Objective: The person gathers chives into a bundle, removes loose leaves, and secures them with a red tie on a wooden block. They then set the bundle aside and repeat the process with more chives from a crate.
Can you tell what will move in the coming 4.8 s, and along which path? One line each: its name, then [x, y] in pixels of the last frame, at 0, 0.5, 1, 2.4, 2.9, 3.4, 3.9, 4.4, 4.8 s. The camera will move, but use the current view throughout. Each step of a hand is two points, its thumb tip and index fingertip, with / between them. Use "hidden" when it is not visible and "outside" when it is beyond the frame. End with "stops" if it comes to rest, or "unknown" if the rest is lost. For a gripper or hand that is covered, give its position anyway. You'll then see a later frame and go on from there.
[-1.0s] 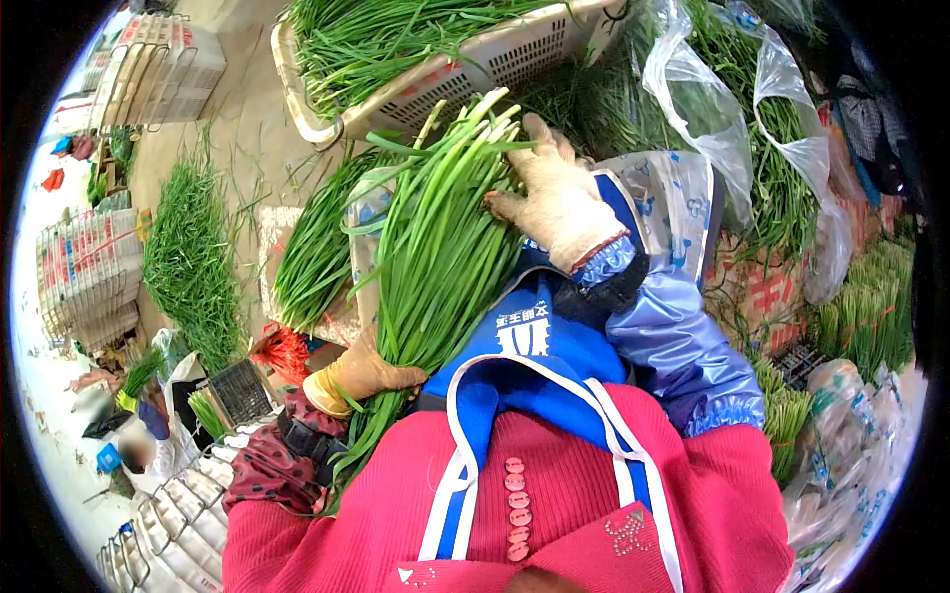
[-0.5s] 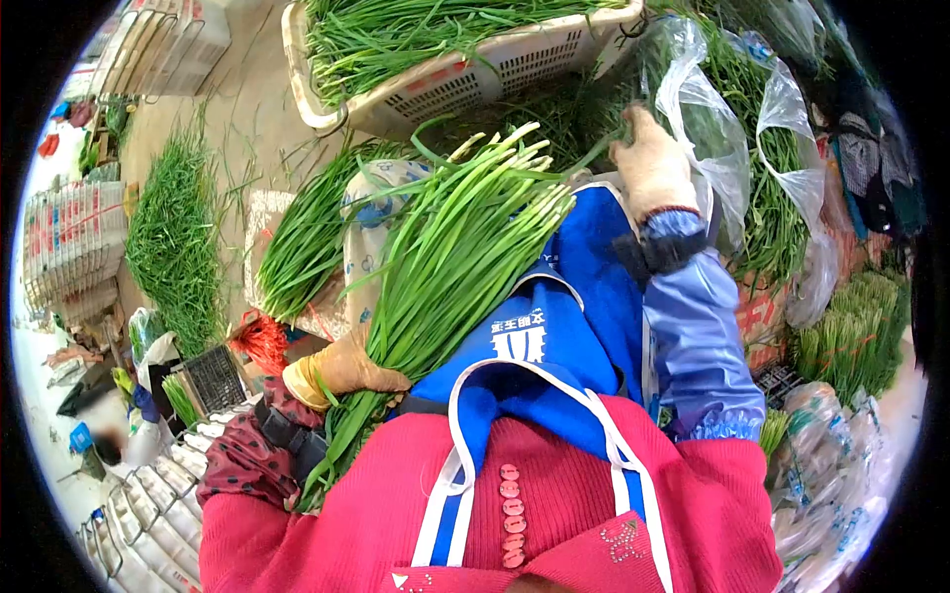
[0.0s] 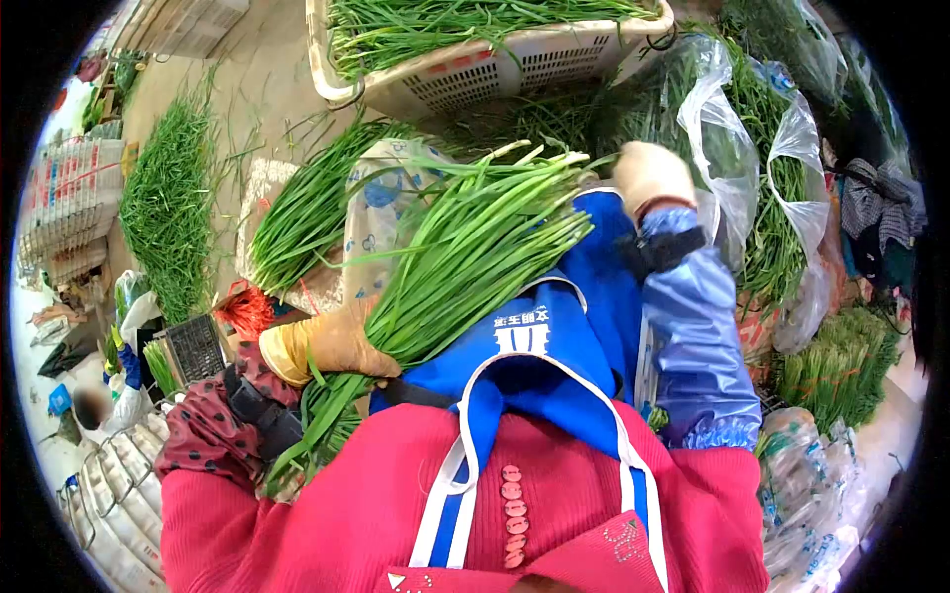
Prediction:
bunch of green chives: [457, 264] [462, 269] [462, 249] [435, 220] [440, 221] [449, 218] [445, 212] [436, 224] [430, 215]
left hand: [400, 379]/[429, 317] [390, 367]/[413, 314] [399, 345]/[424, 278] [347, 296]/[380, 248] [349, 284]/[388, 248] [353, 277]/[381, 248] [367, 287]/[369, 238] [364, 285]/[371, 236] [371, 294]/[353, 233]
right hand: [621, 167]/[627, 168] [526, 196]/[521, 177] [602, 136]/[598, 133] [555, 137]/[565, 124] [527, 94]/[543, 87] [574, 99]/[581, 92] [548, 102]/[549, 94] [468, 134]/[472, 124] [548, 137]/[524, 92]

